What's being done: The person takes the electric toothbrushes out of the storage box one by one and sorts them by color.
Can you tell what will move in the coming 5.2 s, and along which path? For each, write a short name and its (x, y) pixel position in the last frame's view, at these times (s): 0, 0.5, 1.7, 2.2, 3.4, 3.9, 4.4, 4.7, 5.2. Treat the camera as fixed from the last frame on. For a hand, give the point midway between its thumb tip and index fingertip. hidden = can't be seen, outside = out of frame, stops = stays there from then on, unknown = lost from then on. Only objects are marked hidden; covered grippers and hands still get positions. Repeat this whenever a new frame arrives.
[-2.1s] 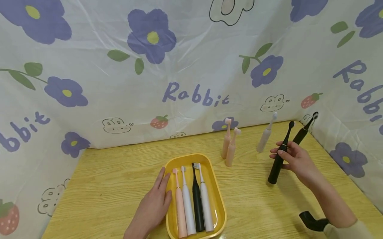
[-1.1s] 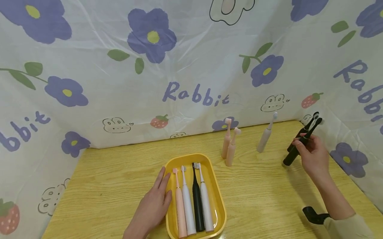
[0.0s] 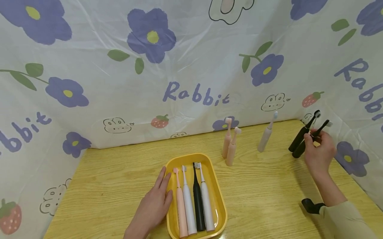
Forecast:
right hand: (301, 132) (301, 132) (225, 154) (194, 168) (183, 163) (176, 173) (174, 179) (177, 187) (180, 190)

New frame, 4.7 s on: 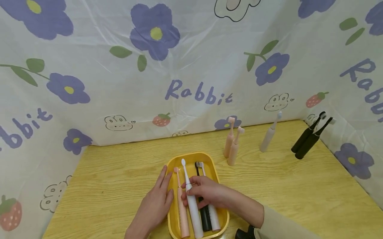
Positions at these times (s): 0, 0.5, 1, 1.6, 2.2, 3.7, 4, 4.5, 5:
white electric toothbrush: (191, 198) (193, 197) (199, 189) (212, 180) (231, 174) (282, 142) (282, 139) (279, 139) (278, 137)
right hand: (179, 187) (182, 190) (188, 181) (202, 172) (222, 165) (272, 136) (273, 134) (270, 133) (270, 132)

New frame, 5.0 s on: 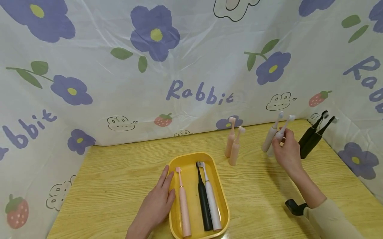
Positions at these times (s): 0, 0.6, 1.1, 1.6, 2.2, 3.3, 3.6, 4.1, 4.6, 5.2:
pink electric toothbrush: (183, 201) (183, 201) (183, 201) (183, 201) (183, 201) (183, 201) (185, 201) (191, 193) (206, 175) (219, 172)
right hand: (271, 132) (278, 132) (226, 150) (193, 168) (181, 178) (172, 189) (175, 191) (182, 183) (198, 167) (210, 164)

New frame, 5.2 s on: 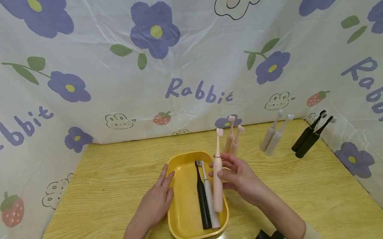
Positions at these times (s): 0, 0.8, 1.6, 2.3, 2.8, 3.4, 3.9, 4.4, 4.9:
pink electric toothbrush: (218, 171) (240, 160) (248, 153) (242, 150) stops
black electric toothbrush: (202, 195) (202, 195) (202, 195) (202, 195) (202, 195) (202, 195) (202, 195) (200, 195) (187, 202)
right hand: (210, 163) (233, 156) (241, 149) (236, 148) (234, 149) (239, 149) (196, 166) (191, 162) (181, 172)

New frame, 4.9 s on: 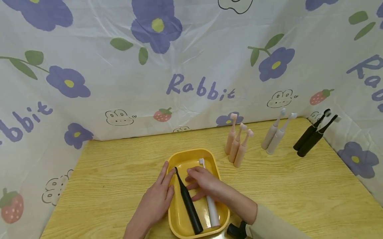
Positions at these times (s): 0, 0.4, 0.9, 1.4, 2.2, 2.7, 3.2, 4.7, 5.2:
black electric toothbrush: (188, 200) (185, 201) (182, 199) (184, 197) (197, 179) (208, 173) (224, 169) (294, 161) (311, 157)
right hand: (182, 170) (179, 177) (174, 187) (174, 192) (188, 173) (198, 167) (214, 165) (282, 155) (298, 152)

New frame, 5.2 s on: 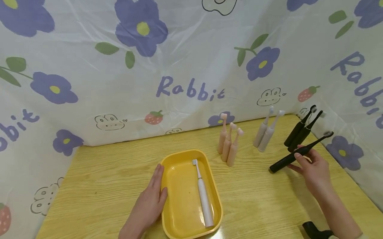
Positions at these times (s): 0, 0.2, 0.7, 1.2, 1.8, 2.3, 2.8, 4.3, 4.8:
black electric toothbrush: (300, 153) (305, 151) (311, 145) (311, 142) stops
white electric toothbrush: (203, 193) (203, 193) (203, 193) (203, 193) (203, 193) (203, 193) (203, 193) (201, 196) (190, 200)
right hand: (287, 149) (292, 146) (299, 141) (302, 139) (301, 139) (301, 140) (317, 133) (187, 169) (182, 177)

